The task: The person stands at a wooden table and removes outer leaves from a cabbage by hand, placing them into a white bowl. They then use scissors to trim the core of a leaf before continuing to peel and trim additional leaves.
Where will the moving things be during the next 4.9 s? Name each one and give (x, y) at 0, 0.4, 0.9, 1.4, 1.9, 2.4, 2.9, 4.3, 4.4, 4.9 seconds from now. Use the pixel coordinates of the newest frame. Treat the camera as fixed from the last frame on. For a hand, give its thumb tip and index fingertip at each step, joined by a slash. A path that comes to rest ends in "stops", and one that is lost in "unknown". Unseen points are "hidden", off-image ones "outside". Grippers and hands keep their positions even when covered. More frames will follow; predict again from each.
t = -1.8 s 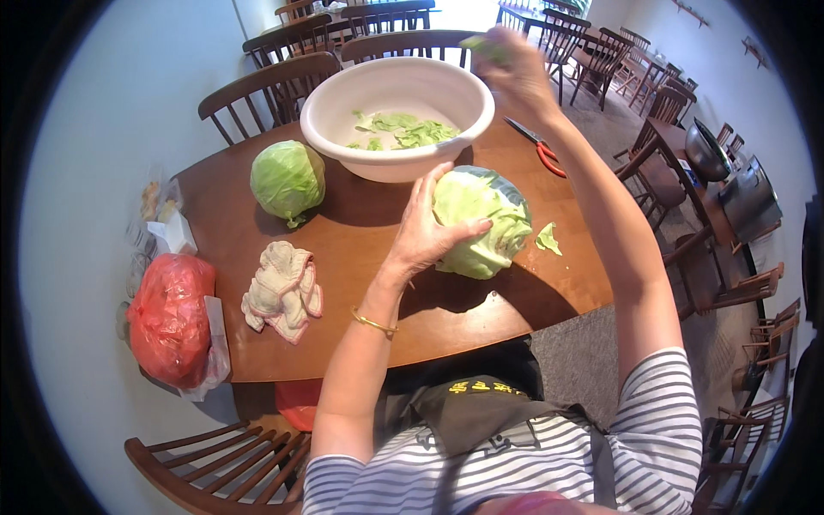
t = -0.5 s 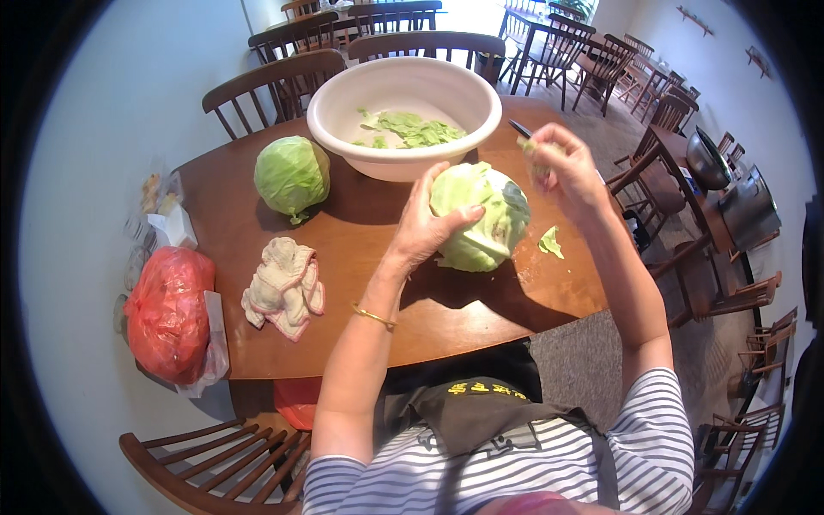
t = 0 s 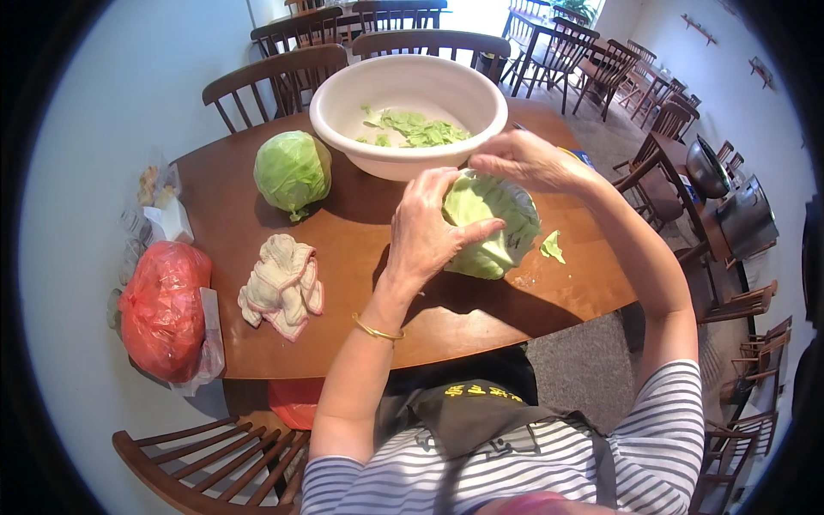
pale green cabbage with exposed stem: (491, 224) (490, 230) (489, 231) (480, 227) (480, 222) (473, 219) (480, 223) (485, 221) (485, 222) (488, 208)
small green cabbage leaf piece: (515, 171) (497, 184) (482, 170) (465, 185) hidden hidden hidden hidden hidden hidden
left hand: (497, 225)/(461, 179) (472, 225)/(450, 198) (463, 226)/(449, 188) (445, 224)/(445, 197) (453, 223)/(447, 209) (428, 204)/(422, 208) (471, 230)/(445, 206) (472, 242)/(455, 216) (470, 243)/(454, 216) (446, 227)/(443, 205)
right hand: (474, 167)/(474, 165) (493, 202)/(495, 188) (465, 190)/(465, 177) (454, 191)/(460, 180) (460, 127)/(442, 103) (466, 245)/(463, 170) (479, 262)/(464, 173) (483, 216)/(472, 197) (481, 218)/(471, 203) (457, 195)/(459, 185)

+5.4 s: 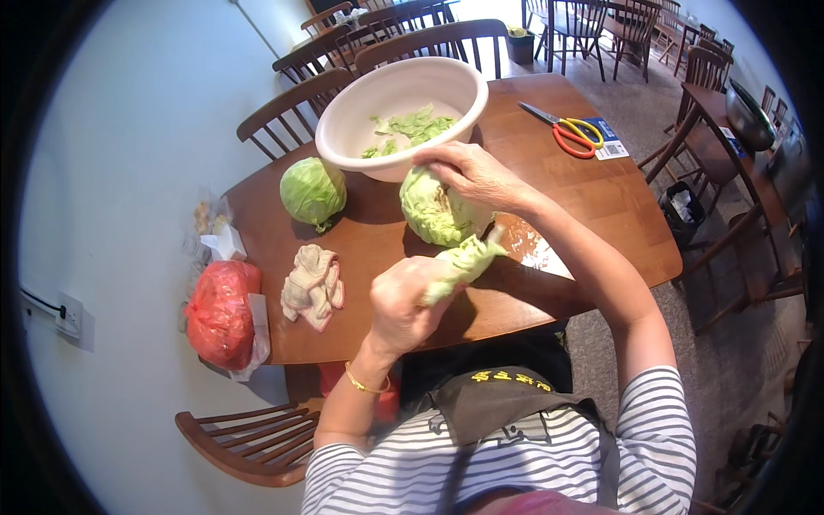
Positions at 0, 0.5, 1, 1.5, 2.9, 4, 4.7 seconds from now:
scissors with red and yellow handles: (563, 127) (563, 127) (563, 127) (563, 127) (563, 127) (569, 129) (471, 107)
large cabbage leaf with thick rib: (463, 264) (446, 218) (503, 227) (496, 242) (378, 234) (384, 121) (395, 111)
left hand: (445, 273)/(444, 260) (431, 220)/(440, 200) (505, 229)/(505, 218) (485, 217)/(491, 218) (376, 233)/(370, 216) (357, 128)/(360, 115) (361, 112)/(367, 103)
right hand: (432, 168)/(417, 159) (483, 162)/(463, 149) (511, 235)/(496, 218) (547, 186)/(539, 182) (378, 214)/(395, 212) (573, 139)/(575, 116) (495, 139)/(467, 101)

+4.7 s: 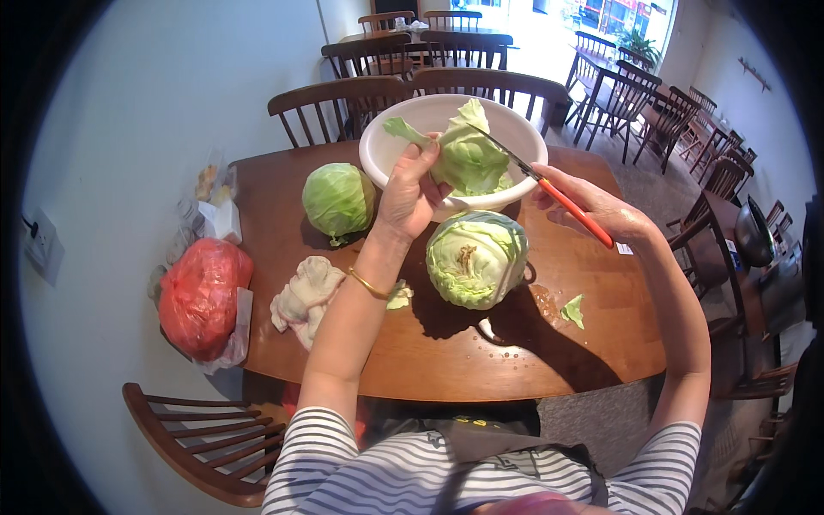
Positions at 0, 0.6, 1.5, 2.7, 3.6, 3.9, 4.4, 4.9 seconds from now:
scissors with red and yellow handles: (536, 178) (548, 167) (526, 171) (538, 173) (543, 165) (550, 181) (532, 177) (547, 176)
large cabbage leaf with thick rib: (463, 154) (452, 149) (462, 146) (455, 137) (462, 149) (474, 139) (473, 142) (454, 134)
left hand: (430, 143)/(437, 135) (425, 142)/(427, 132) (440, 143)/(441, 137) (437, 135)/(438, 127) (453, 139)/(456, 132) (459, 133)/(460, 124) (463, 140)/(461, 136) (442, 134)/(440, 130)
right hand: (550, 217)/(531, 168) (552, 201)/(537, 175) (520, 192)/(525, 194) (545, 204)/(525, 179) (537, 192)/(533, 185) (561, 216)/(540, 190) (533, 203)/(523, 189) (552, 207)/(542, 198)

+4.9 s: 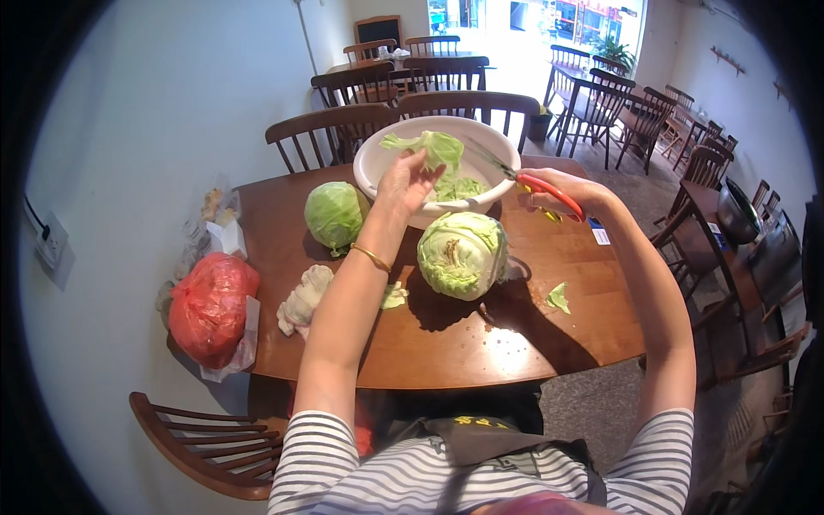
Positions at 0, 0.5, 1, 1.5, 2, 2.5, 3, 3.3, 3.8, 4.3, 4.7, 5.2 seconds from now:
pale green cabbage with exposed stem: (462, 255) (462, 255) (462, 255) (462, 255) (462, 255) (462, 253) (482, 255) (485, 255) (489, 257) (493, 260) (494, 270) (498, 272)
scissors with red and yellow handles: (518, 176) (510, 177) (504, 167) (504, 166) (523, 171) (611, 246) (607, 259) (601, 259) (600, 261) (600, 268) stops
large cabbage leaf with thick rib: (435, 149) (449, 146) (438, 153) (447, 166) (454, 162) hidden hidden hidden hidden hidden hidden hidden
left hand: (425, 150)/(423, 147) (441, 151)/(438, 149) (436, 153)/(430, 147) (440, 157)/(434, 147) (429, 156)/(418, 140) (448, 248)/(431, 216) (492, 283)/(466, 220) (493, 281)/(466, 226) (500, 294)/(462, 228) (489, 304)/(457, 214) (485, 257)/(484, 228) (484, 246)/(486, 237)
right hand: (525, 203)/(517, 197) (516, 203)/(503, 191) (507, 192)/(501, 183) (508, 191)/(503, 181) (527, 196)/(519, 183) (603, 248)/(610, 240) (608, 262)/(617, 254) (604, 261)/(613, 254) (601, 266)/(610, 257) (522, 256)/(520, 222) (499, 247)/(495, 236) (529, 214)/(526, 215)

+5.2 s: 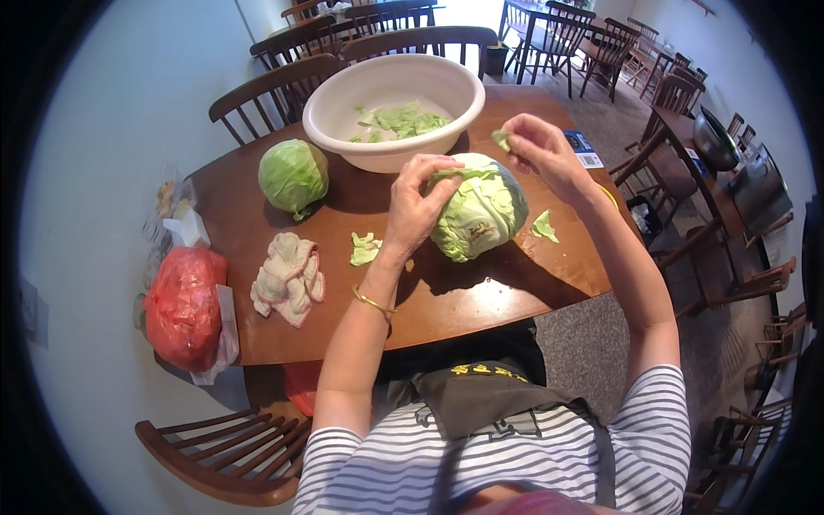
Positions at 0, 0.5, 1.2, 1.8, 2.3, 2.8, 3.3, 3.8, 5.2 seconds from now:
pale green cabbage with exposed stem: (476, 206) (477, 213) (484, 223) (482, 246) (490, 250) (488, 250) (488, 250) (488, 250) (492, 202)
torn green cabbage leaf: hidden hidden hidden hidden (544, 214) (548, 205) (555, 210) (561, 112) hidden
small green cabbage leaf piece: (502, 139) (469, 137) hidden hidden hidden hidden hidden hidden hidden
left hand: (459, 179)/(459, 170) (467, 175)/(468, 169) (459, 181)/(454, 162) (452, 175)/(469, 175) (499, 243)/(506, 201) (539, 217)/(533, 209) (538, 208)/(524, 210) (526, 221)/(507, 169) (491, 165)/(472, 151)
right hand: (503, 140)/(500, 141) (489, 142)/(490, 142) (438, 113)/(442, 84) (489, 231)/(485, 223) (571, 187)/(561, 186) (546, 207)/(552, 203) (540, 215)/(543, 203) (557, 117)/(560, 105) (506, 186)/(499, 164)

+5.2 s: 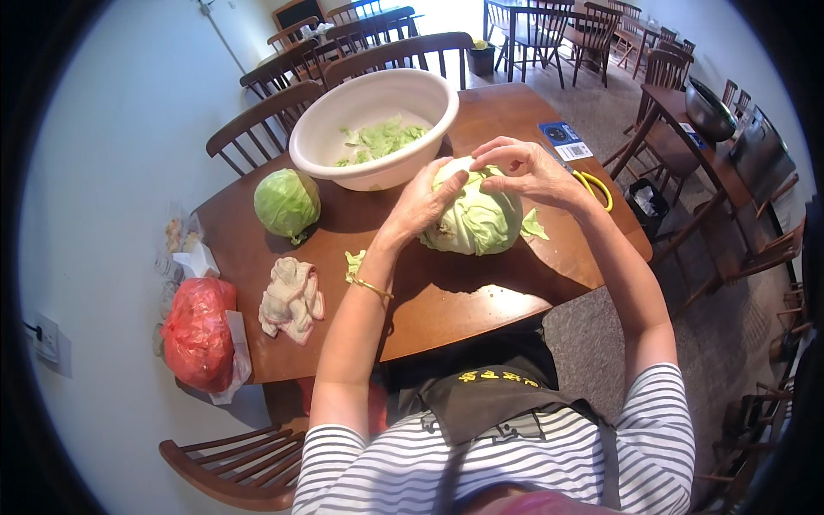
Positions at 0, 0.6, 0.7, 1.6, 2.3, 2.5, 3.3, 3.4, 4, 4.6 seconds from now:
small crumpled cabbage leaf piece: hidden hidden hidden (478, 175) (504, 157) (539, 117) (500, 156) (495, 153) (486, 124) hidden
left hand: (466, 171)/(452, 159) (460, 174)/(466, 159) (460, 175)/(466, 160) (461, 183)/(473, 167) (480, 161)/(485, 165) (472, 156)/(482, 159) (454, 166)/(460, 163) (455, 164)/(462, 164) (458, 161)/(468, 165) (462, 149)/(473, 157)
right hand: (483, 190)/(475, 168) (476, 183)/(472, 167) (476, 179)/(473, 168) (487, 173)/(488, 163) (507, 145)/(506, 145) (542, 122)/(536, 116) (482, 163)/(484, 163) (476, 165)/(480, 163) (450, 75)/(455, 85) (484, 233)/(480, 155)

